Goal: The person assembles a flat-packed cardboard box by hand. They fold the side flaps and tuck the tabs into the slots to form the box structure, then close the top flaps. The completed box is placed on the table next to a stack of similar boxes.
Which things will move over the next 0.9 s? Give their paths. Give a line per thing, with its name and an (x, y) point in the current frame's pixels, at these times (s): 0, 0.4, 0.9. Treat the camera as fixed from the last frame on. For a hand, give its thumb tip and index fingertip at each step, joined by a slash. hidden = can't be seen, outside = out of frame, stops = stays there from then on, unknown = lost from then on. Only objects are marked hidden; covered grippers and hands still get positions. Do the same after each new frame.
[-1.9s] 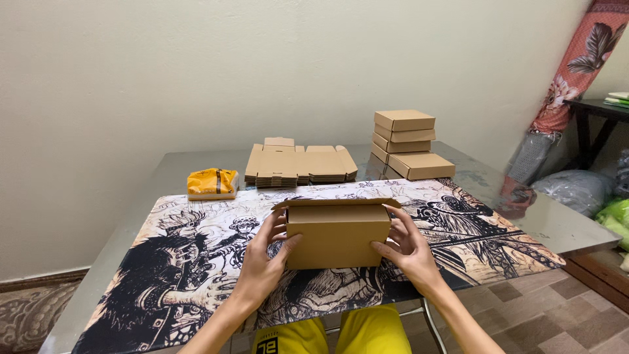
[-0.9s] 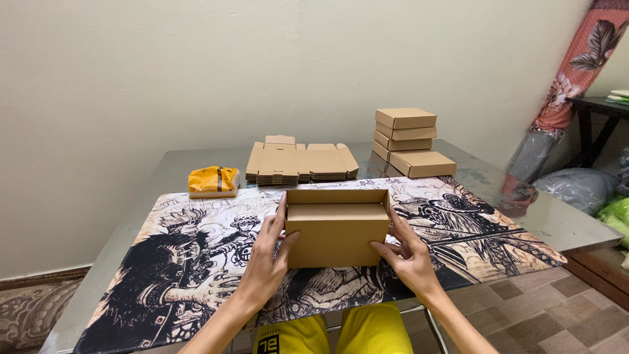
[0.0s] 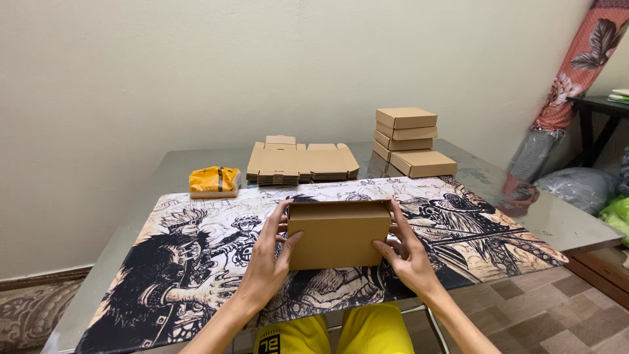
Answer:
left hand: (300, 240)/(285, 204) (299, 239)/(293, 213) (300, 240)/(294, 218)
right hand: (377, 248)/(394, 203) (377, 246)/(389, 206) (378, 247)/(386, 214)

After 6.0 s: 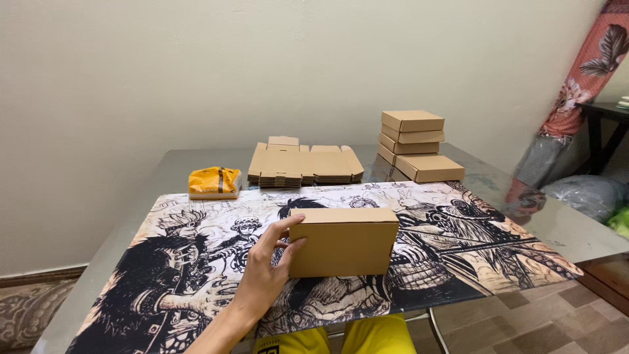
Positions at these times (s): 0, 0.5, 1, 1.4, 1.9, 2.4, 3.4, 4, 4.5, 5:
left hand: (301, 249)/(301, 221) (300, 248)/(301, 221) (299, 248)/(300, 223) (300, 248)/(301, 221) (300, 246)/(301, 220) (303, 248)/(304, 221) (304, 250)/(305, 221) (308, 256)/(302, 220) (309, 255)/(304, 217) (282, 245)/(294, 243)

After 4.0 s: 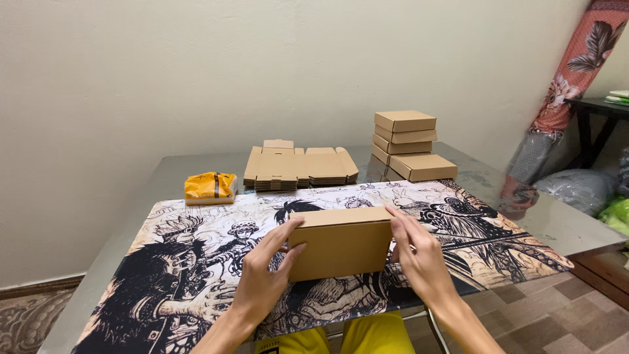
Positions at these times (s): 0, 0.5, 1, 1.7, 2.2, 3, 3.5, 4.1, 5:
left hand: (302, 256)/(296, 221) (304, 256)/(297, 218) (276, 246)/(287, 243) (265, 294)/(256, 299) (330, 266)/(328, 282) (262, 256)/(237, 307) (343, 284)/(360, 248) (343, 285)/(360, 261) (377, 309)/(383, 298)
right hand: (393, 229)/(387, 212) (446, 200)/(437, 184) (399, 252)/(390, 258) (403, 277)/(403, 282) (380, 270)/(359, 307) (421, 219)/(409, 199) (436, 269)/(430, 269) outside (414, 255)/(384, 228)

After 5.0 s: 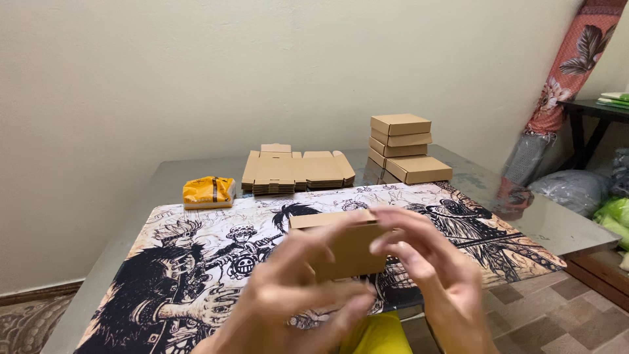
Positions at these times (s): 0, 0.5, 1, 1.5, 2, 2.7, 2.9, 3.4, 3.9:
left hand: (371, 306)/(377, 294) (355, 300)/(357, 268) (367, 307)/(367, 303) (224, 247)/(266, 255) (231, 217)/(262, 233) (223, 244)/(267, 245) (218, 249)/(254, 264) (235, 222)/(273, 207) (228, 229)/(268, 214)
right hand: (406, 253)/(378, 229) (322, 327)/(302, 306) (351, 308)/(347, 251) (459, 222)/(463, 173) (474, 225)/(465, 216) (445, 229)/(458, 194) (457, 235)/(460, 191) (479, 241)/(484, 244) (455, 211)/(451, 204)

